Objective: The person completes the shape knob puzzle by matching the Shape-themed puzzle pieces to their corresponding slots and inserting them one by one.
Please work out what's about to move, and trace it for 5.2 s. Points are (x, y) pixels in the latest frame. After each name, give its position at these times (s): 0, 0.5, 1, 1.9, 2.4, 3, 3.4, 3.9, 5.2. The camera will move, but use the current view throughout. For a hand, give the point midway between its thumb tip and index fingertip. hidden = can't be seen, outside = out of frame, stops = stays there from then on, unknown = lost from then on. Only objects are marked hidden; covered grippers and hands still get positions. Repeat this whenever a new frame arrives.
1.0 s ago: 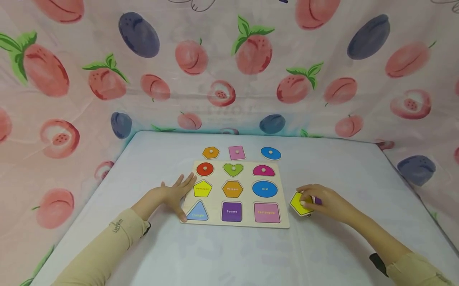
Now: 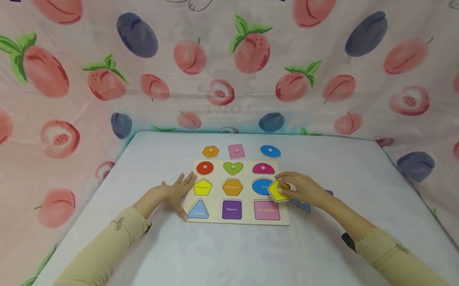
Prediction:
yellow pentagon puzzle piece: (280, 191) (263, 187) (247, 185) (218, 182) (208, 185) (202, 187) stops
right hand: (280, 191) (263, 188) (247, 185) (218, 182) (208, 184) (201, 186) (202, 185) (203, 186) (208, 180)

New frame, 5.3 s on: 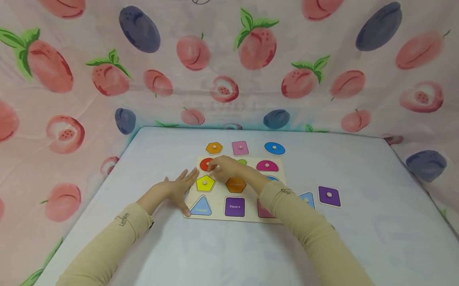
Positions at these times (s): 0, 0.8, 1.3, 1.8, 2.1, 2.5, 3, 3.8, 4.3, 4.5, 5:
orange hexagon puzzle piece: (214, 148) (214, 148) (214, 148) (214, 148) (214, 150) (214, 149) (215, 149) (223, 150) (228, 151) (229, 152) (232, 156)
right hand: (211, 175) (214, 151) (214, 145) (215, 149) (215, 148) (216, 147) (216, 147) (224, 148) (230, 150) (231, 151) (234, 155)

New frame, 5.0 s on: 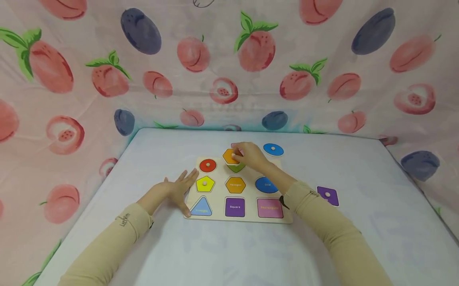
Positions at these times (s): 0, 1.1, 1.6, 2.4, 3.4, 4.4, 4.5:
orange hexagon puzzle piece: (232, 156) (236, 182) stops
right hand: (233, 156) (238, 181) (236, 183) (236, 184) (243, 176) (269, 151) (270, 149)

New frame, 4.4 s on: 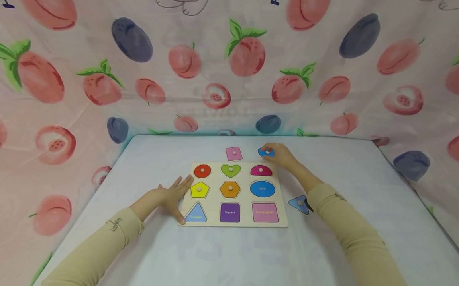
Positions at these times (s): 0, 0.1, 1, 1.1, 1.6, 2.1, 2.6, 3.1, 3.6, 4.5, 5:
blue oval puzzle piece: (268, 152) (268, 152) (267, 152) (267, 152) (268, 153) (267, 153) (267, 155) (267, 154) (264, 154) (259, 168) (261, 183)
right hand: (263, 154) (264, 152) (268, 150) (268, 151) (268, 153) (268, 153) (266, 153) (269, 153) (265, 152) (261, 168) (262, 182)

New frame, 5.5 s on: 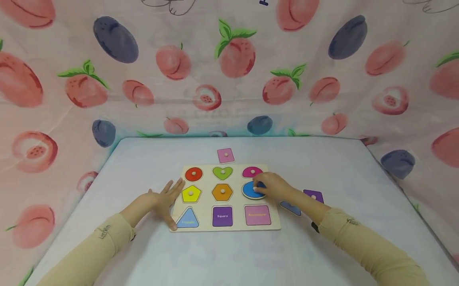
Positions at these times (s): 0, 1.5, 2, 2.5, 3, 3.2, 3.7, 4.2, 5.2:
right hand: (256, 190) (255, 190) (256, 189) (266, 192) (276, 196) (281, 198) (288, 201) stops

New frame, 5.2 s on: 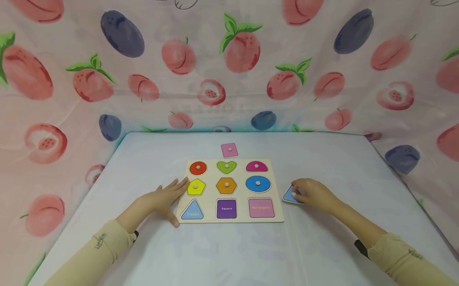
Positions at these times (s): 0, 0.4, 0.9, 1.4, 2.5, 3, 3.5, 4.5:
light blue triangle puzzle piece: (293, 195) (287, 192) (276, 192) (260, 195) (221, 205) (207, 206) (194, 211) (190, 212)
right hand: (295, 196) (289, 194) (277, 193) (261, 197) (223, 204) (208, 205) (195, 210) (191, 211)

